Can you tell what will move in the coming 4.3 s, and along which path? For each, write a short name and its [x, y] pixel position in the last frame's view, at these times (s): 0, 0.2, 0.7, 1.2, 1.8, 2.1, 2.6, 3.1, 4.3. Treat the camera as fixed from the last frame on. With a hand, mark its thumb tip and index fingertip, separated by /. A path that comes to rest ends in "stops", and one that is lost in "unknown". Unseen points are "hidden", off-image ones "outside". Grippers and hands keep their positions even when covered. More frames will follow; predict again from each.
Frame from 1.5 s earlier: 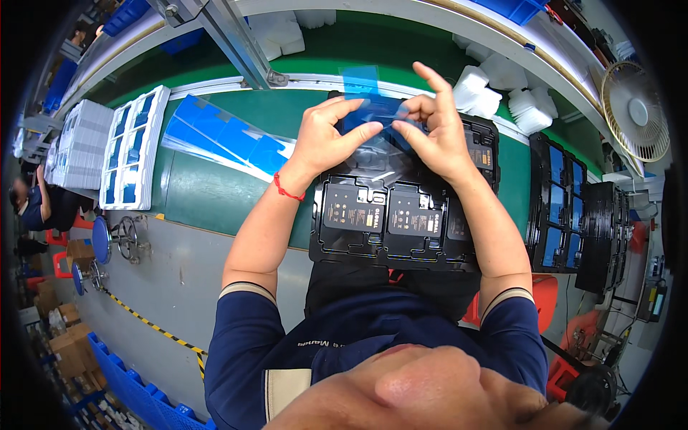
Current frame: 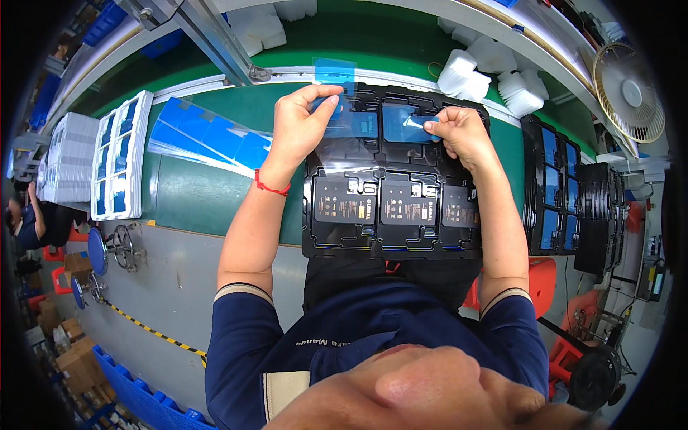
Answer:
blue protective film: [334, 74] [335, 75] [335, 75] [378, 119] [379, 124] [419, 93] [405, 82] [382, 107] [460, 133]
clear backing strip: [339, 129] [340, 129] [343, 130] [362, 162] [366, 156] [341, 151] [340, 179] [337, 187] [333, 182]
left hand: [335, 98]/[338, 90] [335, 99]/[339, 90] [335, 99]/[341, 90] [377, 136]/[375, 98] [375, 135]/[381, 87] [347, 104]/[347, 88] [335, 95]/[367, 109] [368, 121]/[369, 141] [373, 129]/[377, 118]
right hand: [426, 124]/[434, 130] [424, 128]/[434, 132] [432, 123]/[451, 118] [379, 146]/[387, 129] [391, 134]/[391, 124] [445, 98]/[436, 101] [433, 113]/[427, 98] [417, 119]/[417, 102] [482, 135]/[488, 140]

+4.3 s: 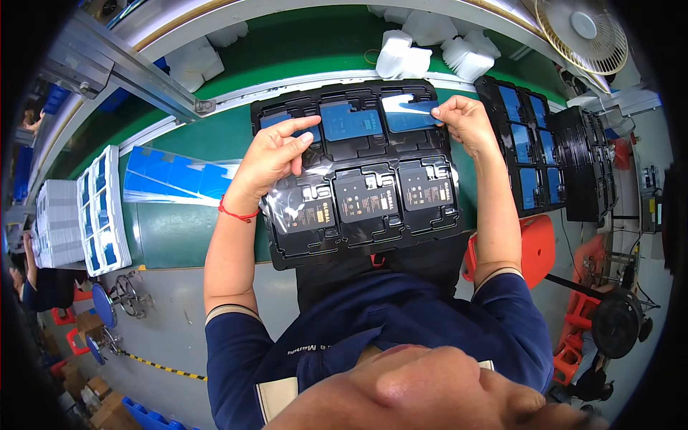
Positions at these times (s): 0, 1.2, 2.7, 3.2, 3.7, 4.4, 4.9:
clear backing strip: [288, 193] [288, 193] [499, 250] hidden hidden hidden hidden
left hand: [312, 134]/[318, 121] [312, 136]/[318, 122] [213, 159]/[183, 151] [203, 163]/[176, 164] [214, 167]/[189, 169] [233, 161]/[201, 157] [206, 166]/[200, 165]
right hand: [433, 110]/[441, 113] [430, 113]/[435, 115] [504, 242]/[498, 232] [478, 205]/[473, 210] [472, 206]/[471, 203] [400, 235]/[373, 190] [378, 238]/[351, 183]

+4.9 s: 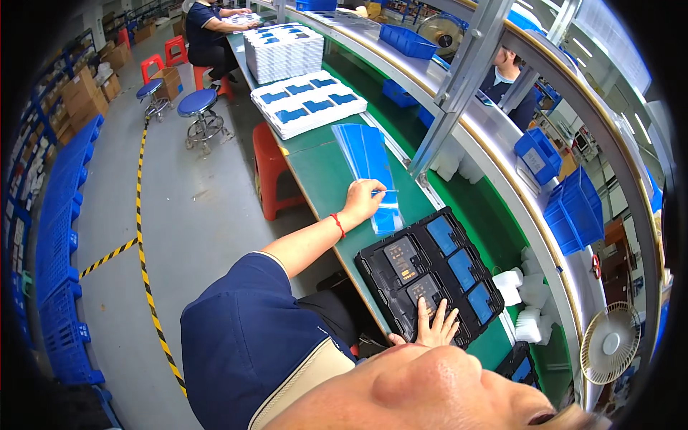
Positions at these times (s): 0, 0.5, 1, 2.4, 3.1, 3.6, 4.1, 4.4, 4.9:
clear backing strip with blue films: [380, 183] [377, 180] [392, 189] [471, 247] [465, 240] [463, 248] [461, 238] stops
blue protective film: hidden hidden hidden [457, 269] [481, 287] [462, 276] [449, 338] [442, 341] [441, 341]
left hand: [384, 195]/[382, 190] [382, 214]/[378, 190] [400, 181]/[398, 176] [466, 261]/[478, 254] [457, 260]/[464, 252] [455, 264]/[452, 262] [454, 243]/[470, 226] stops
right hand: [392, 339]/[423, 300] [447, 293]/[468, 272] [446, 290]/[459, 275] [457, 290]/[462, 283] [477, 287]/[509, 278] [469, 287]/[472, 292] [461, 348]/[462, 356] [454, 349]/[455, 357] [454, 349]/[454, 358]

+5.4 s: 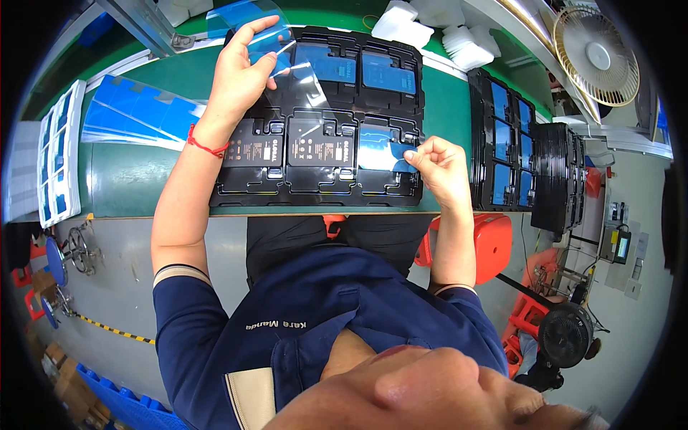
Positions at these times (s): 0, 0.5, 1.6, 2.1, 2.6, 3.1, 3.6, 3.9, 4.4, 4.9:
clear backing strip with blue films: [279, 51] [279, 46] [304, 72] [286, 61] [287, 53] [182, 19] [196, 22] [200, 20] [202, 20] [208, 14]
blue protective film: hidden hidden [303, 88] [398, 34] [313, 57] [341, 108] [325, 142] stops
left hand: [275, 54]/[278, 20] [278, 51]/[280, 20] [304, 70]/[307, 73] [288, 41]/[279, 52] [296, 54]/[284, 63] [225, 21]/[199, 8] [237, 22]/outside [240, 21]/outside [241, 22]/outside [241, 21]/outside
right hand: [407, 152]/[416, 160] [406, 157]/[418, 156] [326, 69]/[328, 56] [383, 39]/[408, 17] [340, 60]/[346, 57] [370, 106]/[376, 112] [349, 138]/[356, 143] [349, 138]/[355, 144] [348, 141]/[353, 145] [359, 131]/[379, 112]

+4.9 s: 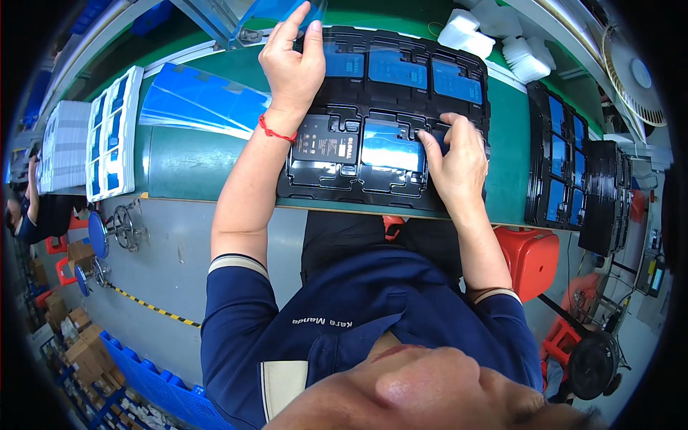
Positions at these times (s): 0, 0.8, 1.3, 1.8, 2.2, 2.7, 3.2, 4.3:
clear backing strip with blue films: [282, 11] [361, 20] [374, 45] [325, 35] [358, 37] [312, 30] [306, 29] [320, 38]
blue protective film: hidden [364, 33] [380, 45] [468, 24] [390, 54] [354, 112] [334, 144] [333, 144]
left hand: [316, 20]/outside [356, 51]/outside [367, 55]/[378, 47] [311, 18]/[302, 27] [363, 57]/[351, 53] [300, 14]/[282, 2] [307, 17]/[290, 2] [310, 20]/[294, 4]
right hand: [428, 137]/[448, 120] [412, 72]/[433, 29] [390, 55]/[389, 43] [473, 25]/[478, 11] [385, 62]/[400, 19] [387, 113]/[393, 118] [362, 139]/[370, 143] [363, 143]/[371, 146]

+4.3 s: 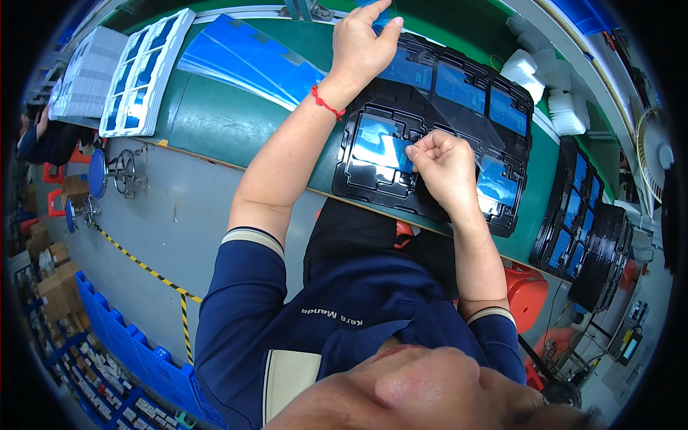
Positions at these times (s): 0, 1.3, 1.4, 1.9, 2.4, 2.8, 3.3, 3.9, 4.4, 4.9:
black plastic tray of batteries: [441, 131] [443, 128] [447, 127] [450, 121] [553, 180] [572, 222] [570, 208] [577, 214] stops
blue protective film: [460, 88] [453, 86] [455, 86] [463, 79] [577, 160] [587, 229] [585, 220] [590, 227] stops
blue protective film: [507, 111] [499, 107] [504, 107] [520, 101] [600, 208] [581, 269] [576, 257] [579, 262] stops
clear backing strip with blue films: [400, 38] [374, 16] [376, 15] [370, 14] outside outside outside [369, 9] [432, 36] [450, 48]
blue protective film: [498, 181] [498, 181] [501, 182] [511, 182] [566, 253] [553, 263] [554, 238] [562, 252] stops
blue protective film: hidden [438, 160] [441, 157] [446, 157] [540, 198] [562, 221] [565, 200] [571, 206] [580, 214] [580, 214]
blue protective film: [383, 143] [362, 136] [363, 133] [365, 132] [491, 131] [563, 174] [570, 160] [584, 174] stops
left hand: [398, 17]/outside [390, 31]/[379, 11] [390, 31]/[379, 10] [380, 19]/[367, 3] outside [347, 3]/outside [348, 6]/outside [381, 21]/outside [413, 60]/[418, 14] [432, 75]/[424, 11]
right hand: [411, 150]/[417, 155] [517, 167]/[518, 170] [522, 165]/[521, 170] [540, 170]/[534, 142] [584, 263]/[591, 243] [560, 275]/[565, 275] [555, 245]/[556, 271] [560, 202]/[588, 212] [414, 84]/[426, 49] [458, 66]/[477, 44]

